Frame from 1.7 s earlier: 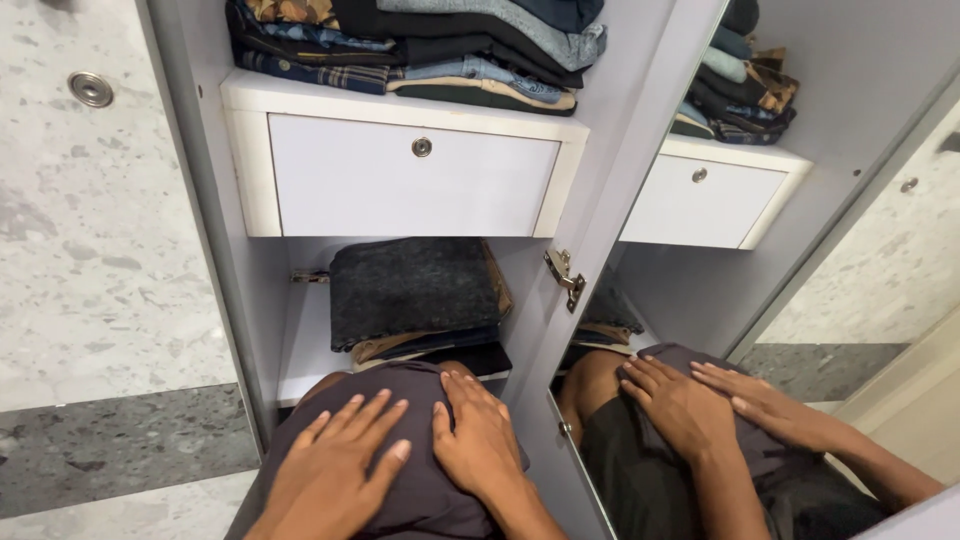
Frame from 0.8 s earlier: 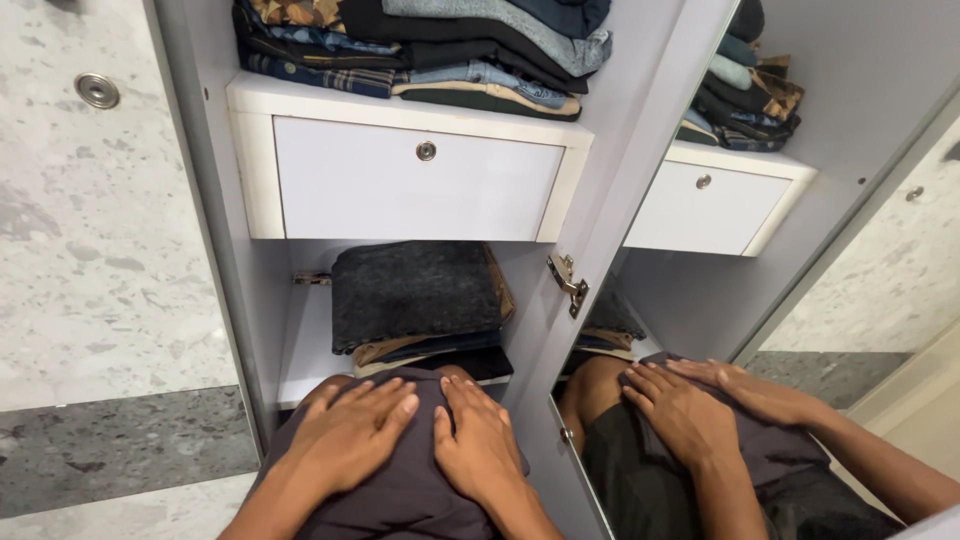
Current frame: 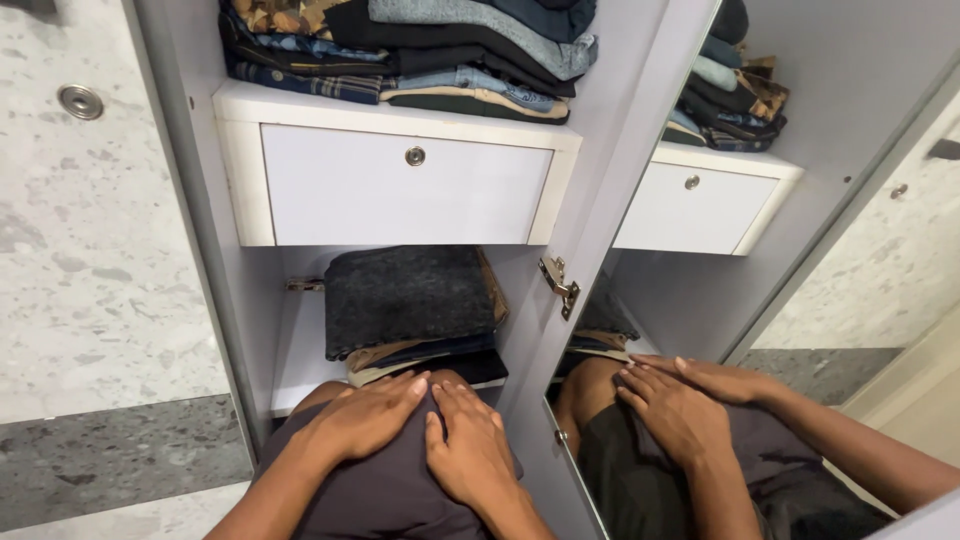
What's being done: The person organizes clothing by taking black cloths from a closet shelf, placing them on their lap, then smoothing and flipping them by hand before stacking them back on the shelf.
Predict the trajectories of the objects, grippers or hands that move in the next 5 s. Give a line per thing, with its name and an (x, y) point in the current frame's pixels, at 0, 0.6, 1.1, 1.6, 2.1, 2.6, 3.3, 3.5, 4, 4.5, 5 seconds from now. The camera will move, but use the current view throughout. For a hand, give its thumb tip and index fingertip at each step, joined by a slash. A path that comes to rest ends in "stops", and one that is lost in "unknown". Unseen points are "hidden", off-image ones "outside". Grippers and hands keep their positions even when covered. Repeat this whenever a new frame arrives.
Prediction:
dark purple-gray folded cloth: (390, 477) (395, 476) (386, 473) (393, 469) (382, 469) (385, 470) (379, 457) (376, 448) (373, 413) (380, 445) (371, 454)
left hand: (420, 387)/(425, 371) (410, 444)/(409, 396) (402, 413)/(375, 379) (386, 472)/(371, 409) (436, 433)/(451, 394) (342, 424)/(332, 401) (273, 521)/(315, 431) (291, 505)/(320, 434) (280, 430)/(279, 407) (286, 466)/(258, 489) (410, 426)/(414, 399)
right hand: (431, 419)/(440, 386) (430, 418)/(439, 386) (432, 417)/(439, 386) (434, 418)/(441, 388) (435, 421)/(444, 385) (430, 423)/(439, 391) (489, 476)/(460, 407) (455, 488)/(449, 402) (468, 386)/(471, 377) (454, 410)/(479, 429) (625, 401)/(610, 375)

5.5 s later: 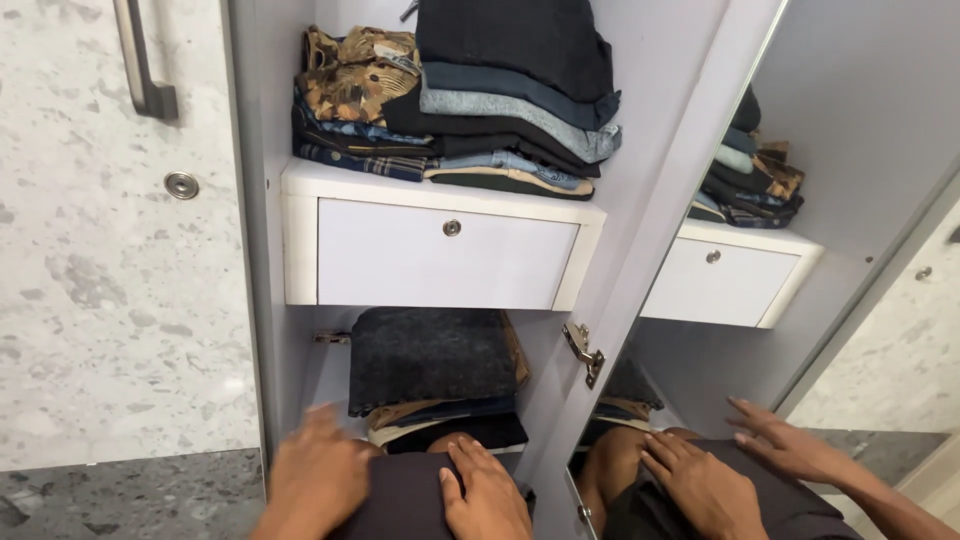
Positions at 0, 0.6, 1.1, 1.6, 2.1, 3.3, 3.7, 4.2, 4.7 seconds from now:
dark purple-gray folded cloth: (405, 501) (417, 497) (404, 509) (409, 505) (413, 525) outside outside outside outside
left hand: (374, 454)/(354, 451) (404, 501)/(389, 461) (451, 488)/(453, 452) (437, 463)/(438, 428) (388, 485)/(382, 477) (432, 501)/(435, 456) (468, 493)/(470, 450) (388, 479)/(357, 489) (451, 504)/(458, 466)
right hand: (674, 471)/(652, 440) (682, 478)/(654, 443) (676, 476)/(650, 442) (673, 474)/(655, 441) (679, 478)/(657, 448) (461, 474)/(471, 446) (468, 483)/(471, 453) (470, 484)/(475, 457) (468, 489)/(479, 450)

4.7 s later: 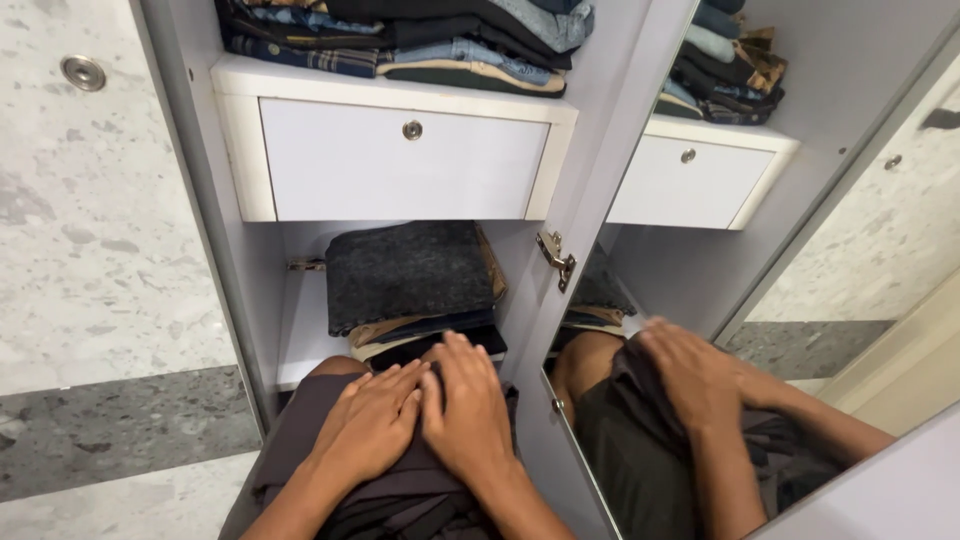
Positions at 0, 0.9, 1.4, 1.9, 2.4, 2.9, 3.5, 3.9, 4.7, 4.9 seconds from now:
dark purple-gray folded cloth: (384, 459) (396, 453) (389, 453) (403, 451) (393, 451) (382, 441) (390, 441) (384, 446) stops
left hand: (416, 399)/(423, 366) (412, 391)/(417, 362) (412, 390)/(416, 364) (411, 389)/(414, 363) (410, 391)/(414, 366) (338, 375)/(334, 365) (404, 399)/(413, 365) (379, 352)/(361, 343) (353, 368)/(353, 364) (432, 393)/(436, 354)
right hand: (429, 382)/(441, 348) (420, 380)/(434, 354) (407, 402)/(424, 355) (463, 495)/(508, 358) (410, 384)/(443, 345) (420, 391)/(442, 353) (423, 392)/(443, 353) stops

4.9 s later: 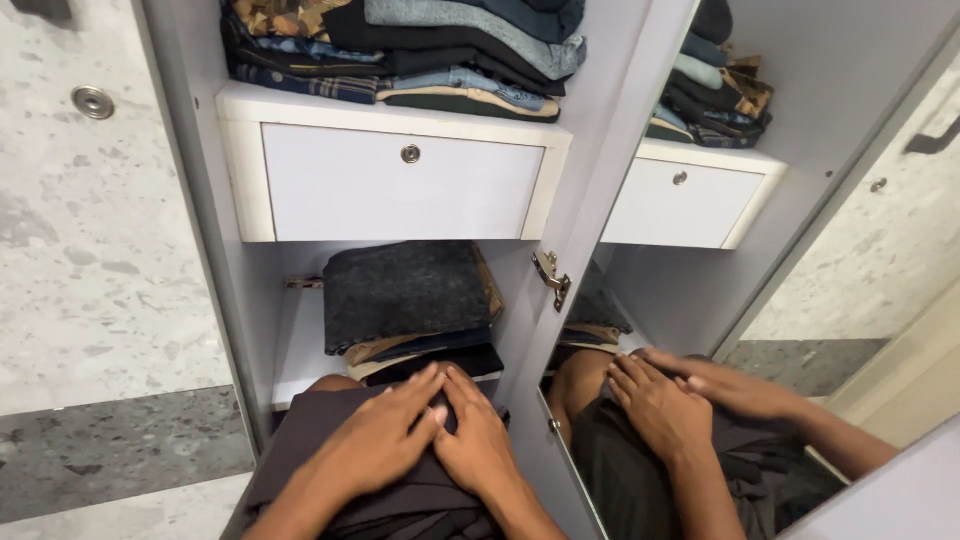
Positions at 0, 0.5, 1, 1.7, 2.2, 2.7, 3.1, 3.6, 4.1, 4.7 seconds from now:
dark purple-gray folded cloth: (381, 468) (389, 469) (386, 467) (383, 457) (397, 452) (383, 457) (393, 472) (392, 475) (403, 479) (399, 480)
left hand: (433, 412)/(437, 373) (374, 415)/(364, 396) (370, 415)/(368, 393) (458, 414)/(458, 376) (385, 419)/(376, 378) (452, 428)/(457, 388) (381, 400)/(372, 383) (467, 444)/(467, 392) (379, 400)/(345, 384) (389, 413)/(389, 396)
right hand: (429, 416)/(446, 376) (418, 415)/(440, 377) (384, 415)/(409, 389) (444, 404)/(449, 370) (439, 403)/(450, 370) (447, 406)/(453, 371) (441, 402)/(452, 369) (447, 409)/(456, 369) (449, 406)/(459, 374) (445, 409)/(452, 376)

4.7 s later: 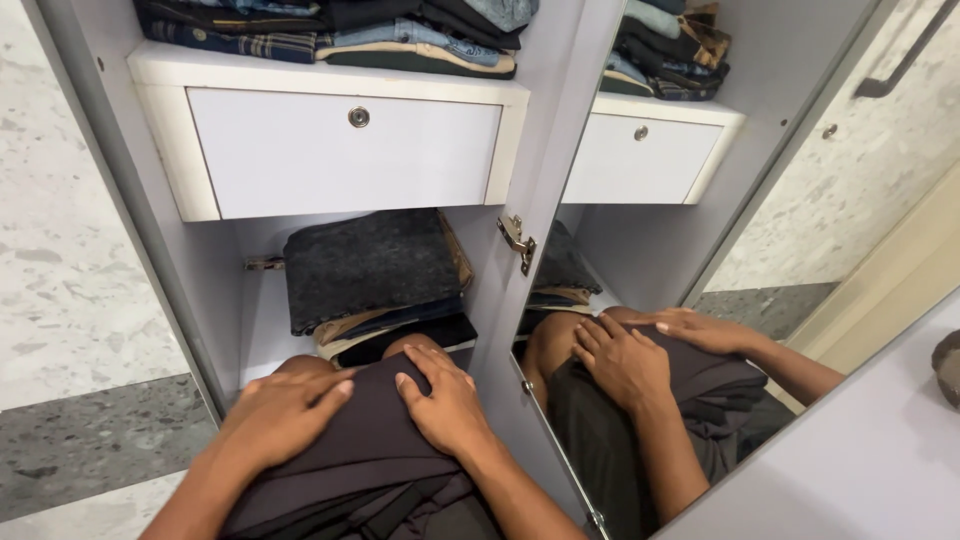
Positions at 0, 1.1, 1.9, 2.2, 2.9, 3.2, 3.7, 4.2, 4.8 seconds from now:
dark purple-gray folded cloth: (360, 453) (367, 447) (355, 439) (345, 432) (344, 387) (352, 418) (350, 432) stops
left hand: (344, 389)/(346, 372) (333, 394)/(330, 362) (274, 397)/(295, 377) (242, 446)/(271, 391) (230, 383)/(242, 416) (244, 424)/(215, 461) (342, 389)/(345, 364) (333, 370)/(312, 353) (329, 379)/(312, 366)
right hand: (402, 380)/(409, 347) (406, 376)/(416, 344) (469, 359)/(462, 371) (467, 433)/(417, 344) (448, 337)/(452, 369) (443, 382)/(460, 399) (343, 392)/(365, 359) (390, 376)/(402, 344) (392, 376)/(411, 339)

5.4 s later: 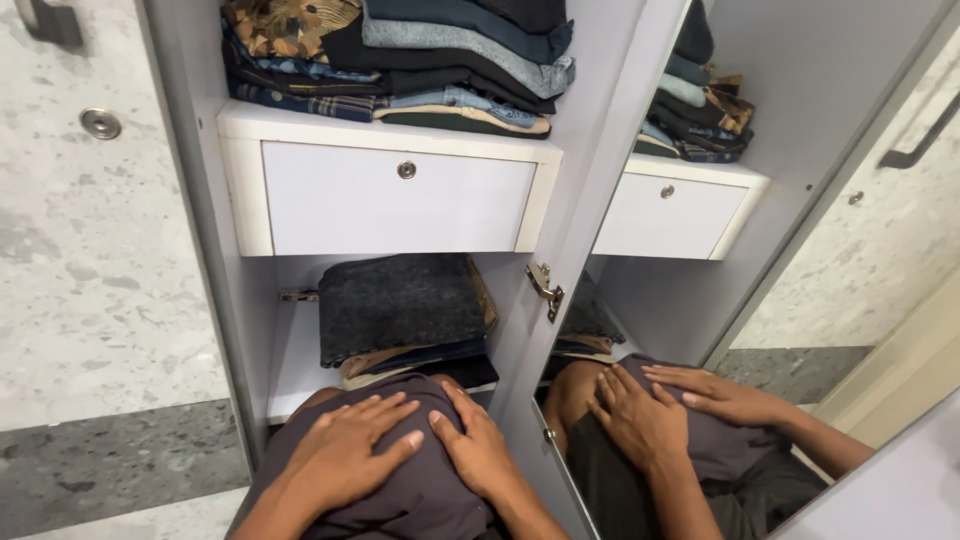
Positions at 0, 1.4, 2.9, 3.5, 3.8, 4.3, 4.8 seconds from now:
left hand: (414, 445)/(412, 400) (448, 427)/(453, 375) (352, 416)/(319, 399) (396, 445)/(390, 402) (397, 423)/(380, 376) (333, 435)/(318, 402) (303, 456)/(273, 497)
right hand: (435, 417)/(448, 384) (455, 408)/(461, 378) (458, 411)/(453, 389) (450, 421)/(451, 388) (454, 419)/(451, 389) (456, 411)/(467, 390) (479, 435)/(471, 450)

